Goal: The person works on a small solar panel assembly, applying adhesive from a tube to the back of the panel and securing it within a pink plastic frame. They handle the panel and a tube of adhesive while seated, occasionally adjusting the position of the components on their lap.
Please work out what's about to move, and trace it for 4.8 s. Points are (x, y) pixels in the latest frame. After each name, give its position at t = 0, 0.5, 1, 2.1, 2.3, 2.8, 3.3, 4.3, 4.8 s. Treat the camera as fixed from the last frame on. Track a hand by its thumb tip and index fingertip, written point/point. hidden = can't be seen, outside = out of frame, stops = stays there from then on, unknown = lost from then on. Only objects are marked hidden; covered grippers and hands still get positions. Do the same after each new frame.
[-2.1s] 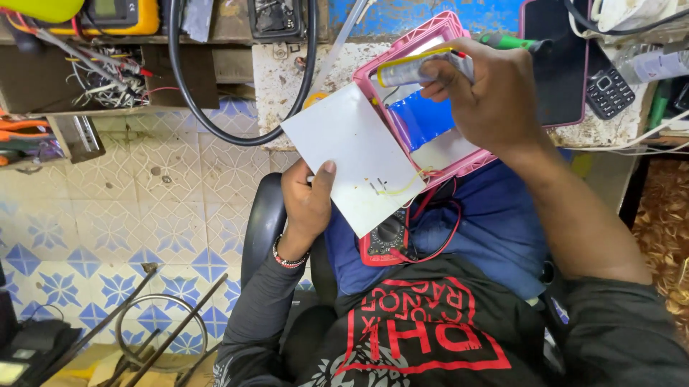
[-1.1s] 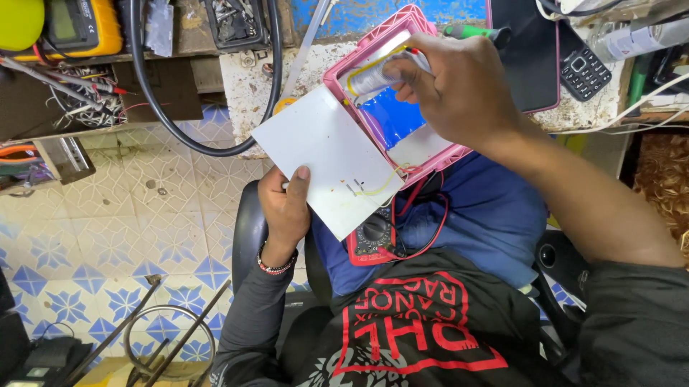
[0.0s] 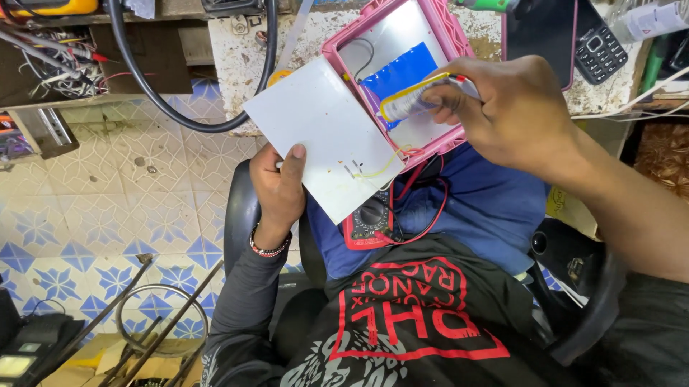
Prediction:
silver and yellow adhesive tube: (422, 98) (437, 124) (435, 120) (422, 103) (415, 89) (498, 102) (496, 157) (461, 151) (454, 150)
left hand: (300, 147)/(295, 171) (298, 149)/(286, 176) (297, 152)/(290, 177) (300, 146)/(305, 164) (300, 145)/(303, 164) (290, 143)/(307, 149) (289, 137)/(291, 164) stops
right hand: (430, 89)/(432, 90) (455, 118)/(442, 113) (460, 111)/(440, 111) (431, 94)/(433, 100) (423, 77)/(428, 93) (506, 96)/(490, 113) (500, 150)/(493, 151) (470, 144)/(460, 150) (467, 144)/(461, 146)

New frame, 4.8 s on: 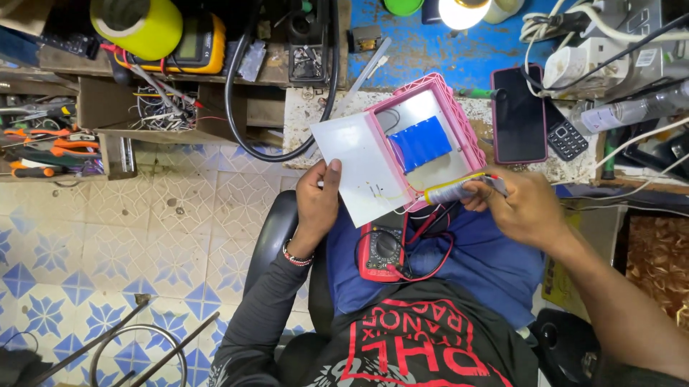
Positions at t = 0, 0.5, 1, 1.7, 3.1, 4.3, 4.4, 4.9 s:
silver and yellow adhesive tube: (461, 190) (463, 187) (459, 183) (474, 185) (458, 173) (466, 167) (469, 165) (483, 158)
right hand: (471, 184)/(466, 189) (468, 178)/(468, 189) (467, 175)/(466, 186) (477, 178)/(478, 190) (466, 170)/(476, 162) (484, 165)/(493, 158) (485, 164)/(490, 157) (497, 156)/(521, 154)

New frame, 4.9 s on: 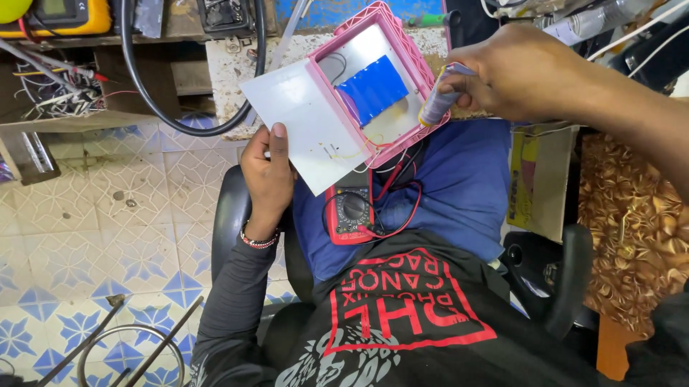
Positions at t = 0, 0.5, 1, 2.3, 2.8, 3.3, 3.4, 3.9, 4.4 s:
silver and yellow adhesive tube: (442, 96) (452, 89) (459, 85) (472, 76) (482, 68) (478, 97) (482, 96) (485, 90) (468, 61)
right hand: (457, 92)/(482, 85) (458, 77)/(477, 89) (461, 69)/(478, 95) (478, 69)/(490, 87) (490, 61)/(480, 46) (533, 73)/(468, 94) (531, 75)/(472, 95) (520, 73)/(486, 89) (477, 62)/(476, 47)

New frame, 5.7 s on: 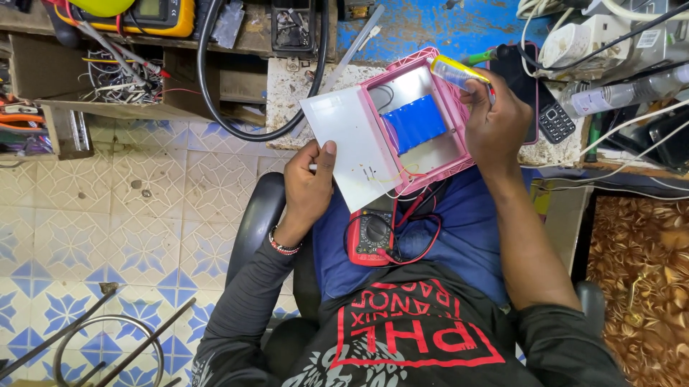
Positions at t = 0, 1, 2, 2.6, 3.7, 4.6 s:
silver and yellow adhesive tube: (461, 77) (463, 75) (454, 71) (492, 106) (483, 147) (478, 151)
right hand: (471, 82)/(472, 71) (475, 76)/(472, 71) (459, 76)/(470, 70) (518, 93)/(495, 117) (519, 139)/(497, 161) (541, 137)/(481, 167)

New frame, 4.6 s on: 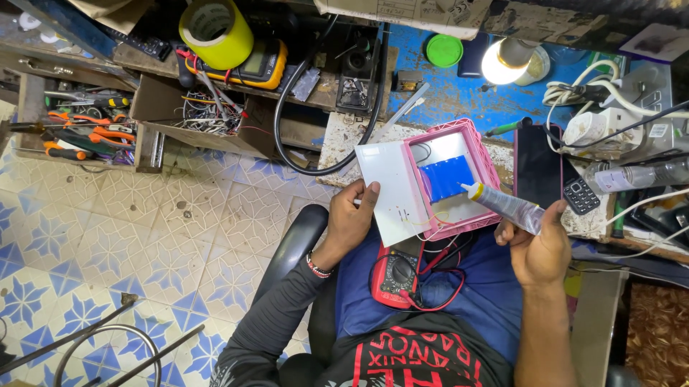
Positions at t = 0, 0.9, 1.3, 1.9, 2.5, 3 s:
silver and yellow adhesive tube: (506, 207) (504, 206) (507, 199) (507, 199) (534, 175) (489, 134)
right hand: (565, 201)/(509, 222) (563, 202)/(494, 212) (538, 198)/(501, 211) (539, 196)/(502, 209) (542, 173)/(545, 162) (500, 131)/(499, 124)

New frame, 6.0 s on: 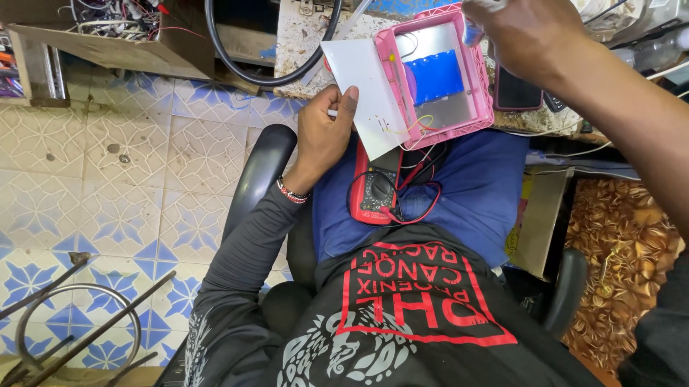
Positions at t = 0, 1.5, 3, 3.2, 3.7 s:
silver and yellow adhesive tube: (476, 22) (480, 43) (477, 76) (483, 90) (487, 96)
right hand: (512, 33)/(479, 19) (504, 43)/(487, 38) (494, 64)/(493, 68) (496, 78)/(494, 78) (502, 77)/(503, 83)

